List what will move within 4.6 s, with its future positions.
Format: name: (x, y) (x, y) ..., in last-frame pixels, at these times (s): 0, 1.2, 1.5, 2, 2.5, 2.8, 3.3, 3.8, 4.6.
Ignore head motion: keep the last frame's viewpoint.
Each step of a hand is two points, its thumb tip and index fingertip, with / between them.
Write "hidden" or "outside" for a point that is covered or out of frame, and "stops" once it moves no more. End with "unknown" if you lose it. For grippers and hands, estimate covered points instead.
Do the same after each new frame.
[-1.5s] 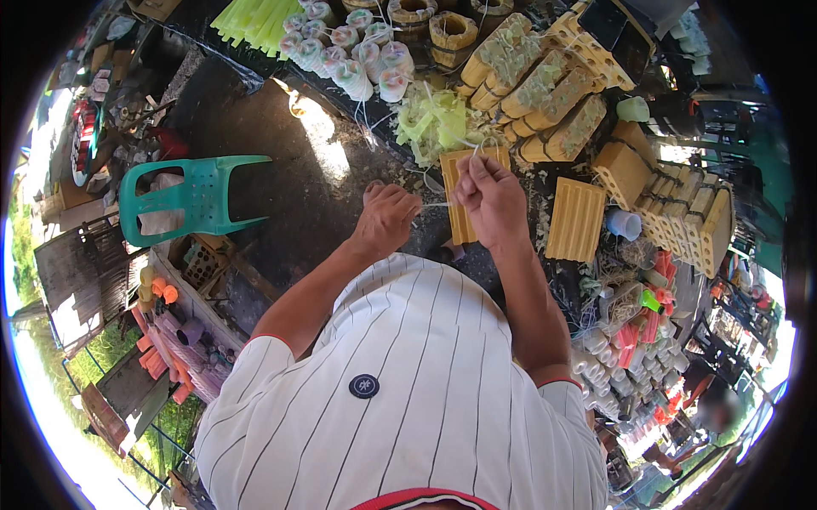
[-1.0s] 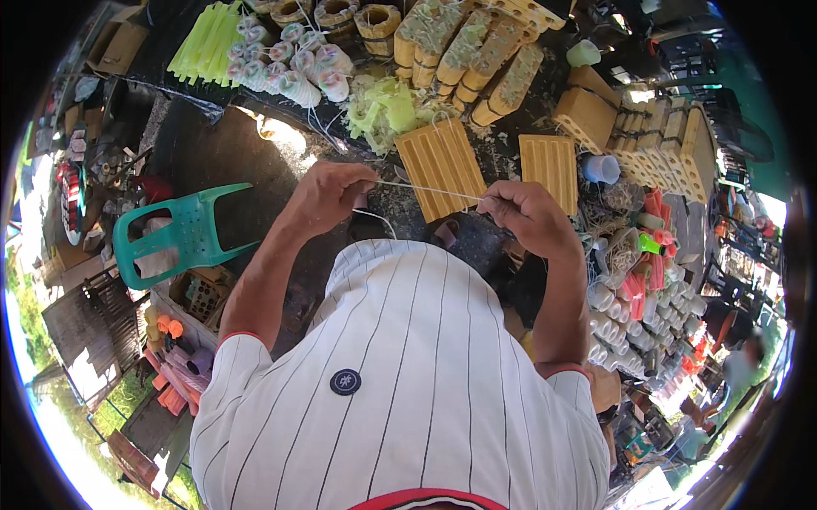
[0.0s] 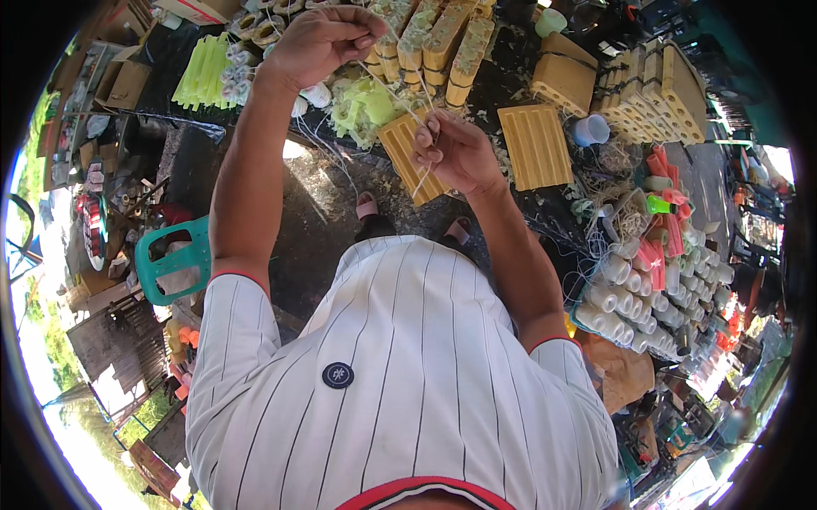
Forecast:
white wick string: (398, 102) (412, 165) (414, 166) (412, 165) hidden hidden hidden hidden hidden
yellow grooved mold half: (535, 145) (535, 145) (535, 145) (535, 145) (535, 145) (535, 145) (544, 143) (565, 141) (467, 166)
left hand: (362, 27)/(380, 27) (388, 123)/(398, 118) (392, 125)/(402, 120) (387, 129)/(396, 119) (383, 129)/(407, 119) (383, 129)/(401, 115) (429, 201)/(436, 185) (585, 142)/(575, 143) (450, 193)/(445, 200)
right hand: (446, 117)/(441, 128) (448, 207)/(444, 210) (452, 210)/(450, 213) (428, 218)/(434, 210) (442, 220)/(450, 213) (508, 190)/(523, 178) (535, 167)/(541, 160) (578, 151)/(577, 145) (500, 157)/(498, 146)

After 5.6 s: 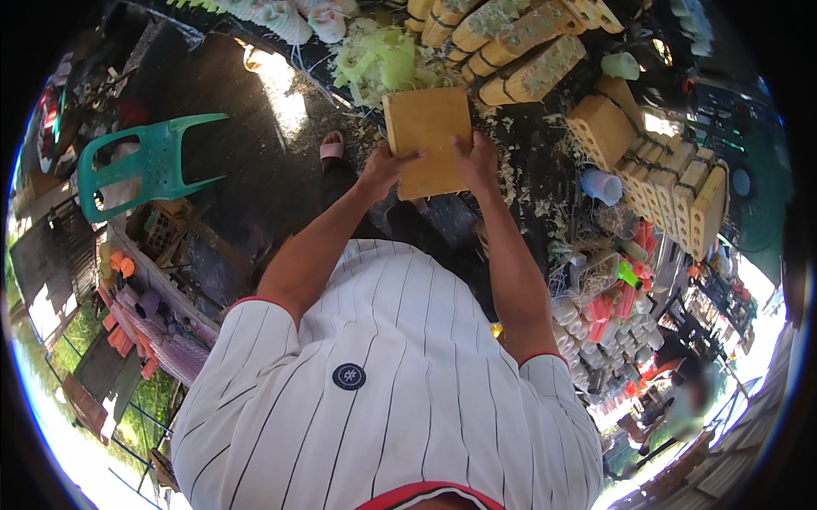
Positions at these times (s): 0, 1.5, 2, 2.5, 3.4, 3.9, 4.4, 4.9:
yellow grooved mold half: (428, 148) (444, 168) (414, 162) (439, 161) (497, 181) (486, 177) (480, 171) (468, 170)
yellow grooved mold half: (429, 140) (445, 157) (417, 151) (441, 150) (498, 171) (487, 167) (483, 161) (474, 160)
black rubber band: hidden (549, 178) (475, 140) (514, 159) (535, 195) (522, 184) (506, 172) (479, 172)
left hand: (420, 154)/(415, 154) (384, 169)/(398, 143) (358, 167)/(369, 140) (381, 157)/(397, 133) (446, 162)/(470, 148) (457, 166)/(472, 155) (442, 156)/(454, 145) (442, 157)/(455, 145)
right hand: (453, 140)/(463, 139) (549, 170)/(552, 166) (467, 151)/(474, 135) (501, 152)/(509, 150) (535, 184)/(538, 183) (495, 182)/(500, 174) (490, 175)/(505, 173) (481, 181)/(496, 152)

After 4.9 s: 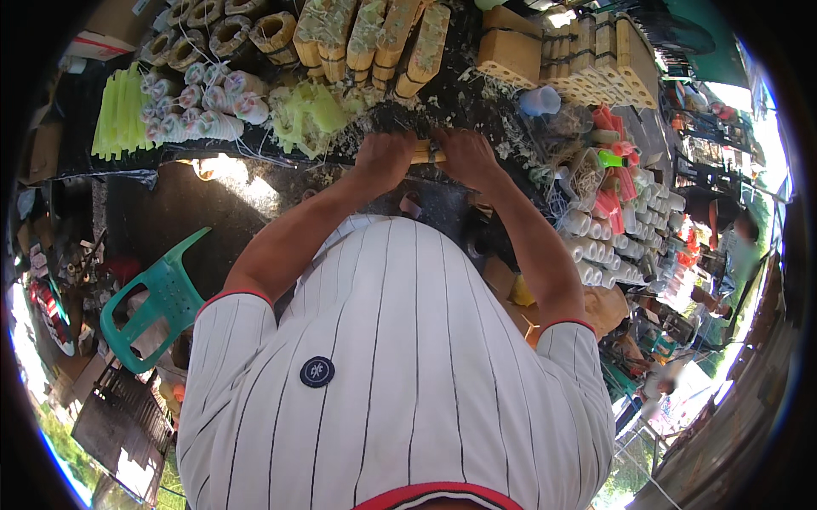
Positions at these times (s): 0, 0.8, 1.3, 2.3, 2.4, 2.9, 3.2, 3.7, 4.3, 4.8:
yellow grooved mold half: (423, 157) (525, 59) (507, 53) (514, 54) stops
yellow grooved mold half: (423, 147) (529, 46) (511, 40) (518, 43) stops
wax-filled yellow mold: (424, 52) (424, 52) (424, 52) (451, 82) (454, 85) (475, 144) (464, 144) (463, 136) (436, 116) (449, 128)
black rubber band: (431, 153) (523, 50) (507, 42) (520, 42) stops
black rubber band: hidden hidden hidden (471, 84) (474, 88) (449, 134) (433, 129) (446, 125) hidden hidden
left hand: (398, 159)/(402, 144) (349, 196)/(335, 162) (355, 206)/(336, 179) (372, 188)/(361, 156) (377, 187)/(366, 153) (444, 152)/(454, 120) (436, 150)/(443, 121) (444, 140)/(447, 118) (421, 130)/(412, 100) (430, 144)/(441, 111)
right hand: (439, 159)/(436, 129) (544, 53)/(540, 55) (525, 44)/(520, 56) (470, 90)/(481, 76) (473, 99)/(486, 82) (476, 137)/(472, 121) (449, 112)/(450, 124) (442, 95)/(469, 113) (522, 82)/(535, 105) (457, 151)/(451, 164)

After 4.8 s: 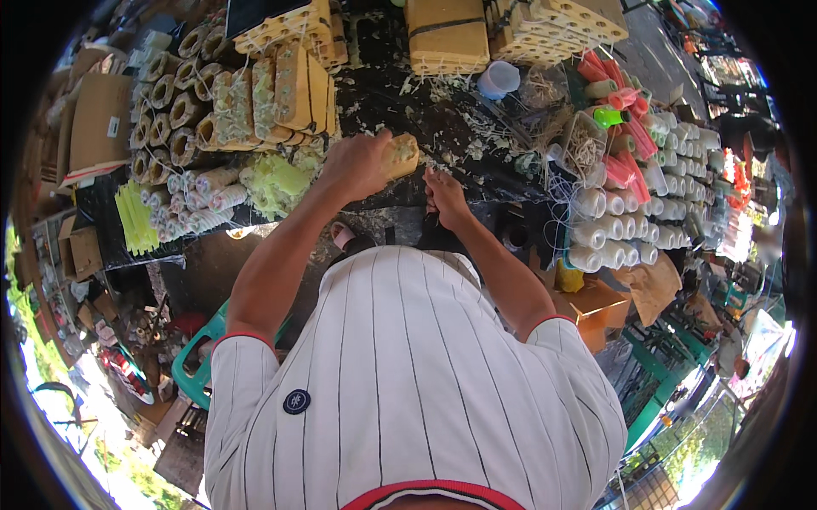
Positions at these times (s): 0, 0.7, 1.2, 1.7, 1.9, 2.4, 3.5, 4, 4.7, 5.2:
wax-filled yellow mold: (389, 158) (349, 207) (340, 217) (337, 220) (326, 226) (316, 233) (390, 184) (387, 193) stops
black rubber band: hidden (387, 174) (367, 178) (364, 164) (363, 169) (396, 113) hidden hidden hidden hidden
flat metal scraper: hidden hidden hidden hidden hidden hidden hidden (455, 135) (443, 121) (380, 168)
left hand: (378, 180)/(381, 141) (330, 219)/(317, 203) (328, 223)/(311, 210) (325, 230)/(309, 215) (301, 239)/(294, 222) (293, 248)/(281, 226) (378, 212)/(384, 202) (368, 212)/(378, 208) (357, 199)/(373, 199) (333, 194)/(376, 192)
right hand: (427, 167)/(426, 182) (398, 194)/(404, 201) (388, 190)/(397, 195) (390, 179)/(390, 178) (402, 182)/(396, 175) (394, 116)/(403, 118) (419, 198)/(416, 202) (450, 137)/(471, 117) (458, 133)/(447, 126) (406, 171)/(381, 160)

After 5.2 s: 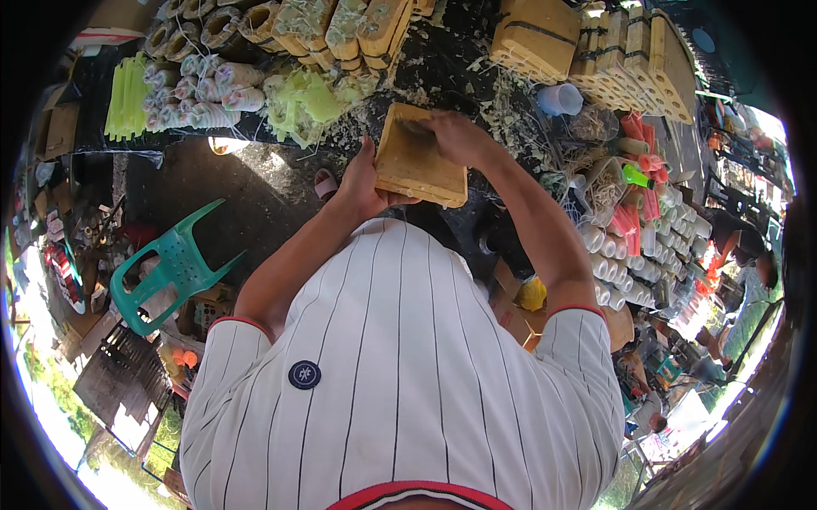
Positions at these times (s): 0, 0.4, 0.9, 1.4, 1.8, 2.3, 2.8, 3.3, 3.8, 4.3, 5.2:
wax-filled yellow mold: (421, 156) (415, 151) (419, 155) (406, 148) (411, 118) (412, 148) (398, 145) (406, 149) (393, 149) (393, 149) (381, 146)
flat metal scraper: (416, 129) (409, 169) (422, 126) (431, 99) (406, 156) (460, 136) (440, 167) (456, 189) (408, 136) (408, 118) (397, 123)
left hand: (364, 137)/(406, 151) (353, 139)/(403, 155) (397, 164)/(405, 160) (403, 165)/(395, 146) (397, 169)/(387, 123) (393, 181)/(416, 145) (393, 179)/(417, 158) (386, 179)/(381, 125) (399, 184)/(341, 121) (379, 168)/(365, 136) (380, 185)/(366, 149)
right hand: (442, 142)/(420, 122) (432, 178)/(403, 152) (441, 141)/(421, 119) (441, 124)/(429, 98) (442, 178)/(435, 127) (470, 167)/(463, 134) (457, 197)/(445, 167) (488, 210)/(464, 180) (441, 153)/(408, 130) (420, 142)/(411, 128) (419, 147)/(416, 107)

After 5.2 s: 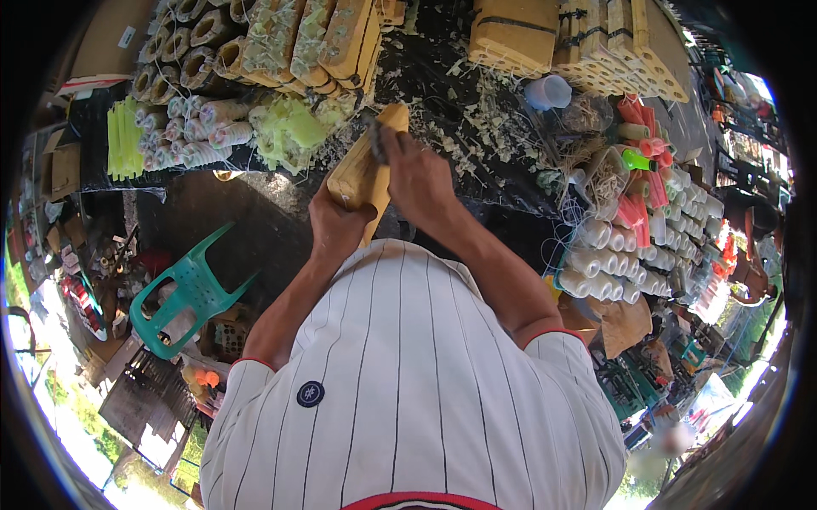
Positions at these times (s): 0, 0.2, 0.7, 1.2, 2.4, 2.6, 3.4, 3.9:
wax-filled yellow mold: (366, 166) (372, 161) (397, 178) (396, 198) (411, 190) (404, 181) (381, 179) (419, 153)
flat metal scraper: (379, 142) (410, 131) (412, 181) (418, 160) (463, 142) (497, 133) (518, 135) hidden
left hand: (369, 205)/(353, 170) (368, 207)/(349, 164) (380, 225)/(395, 182) (415, 230)/(426, 212) (428, 219)/(435, 210) (416, 202)/(428, 187) (360, 174)/(333, 155) (428, 138)/(388, 114)
right hand: (403, 163)/(396, 123) (422, 175)/(415, 139) (451, 198)/(429, 165) (438, 182)/(421, 166) (474, 156)/(467, 141) (501, 145)/(506, 134) (513, 139)/(517, 132) (508, 153)/(509, 136)

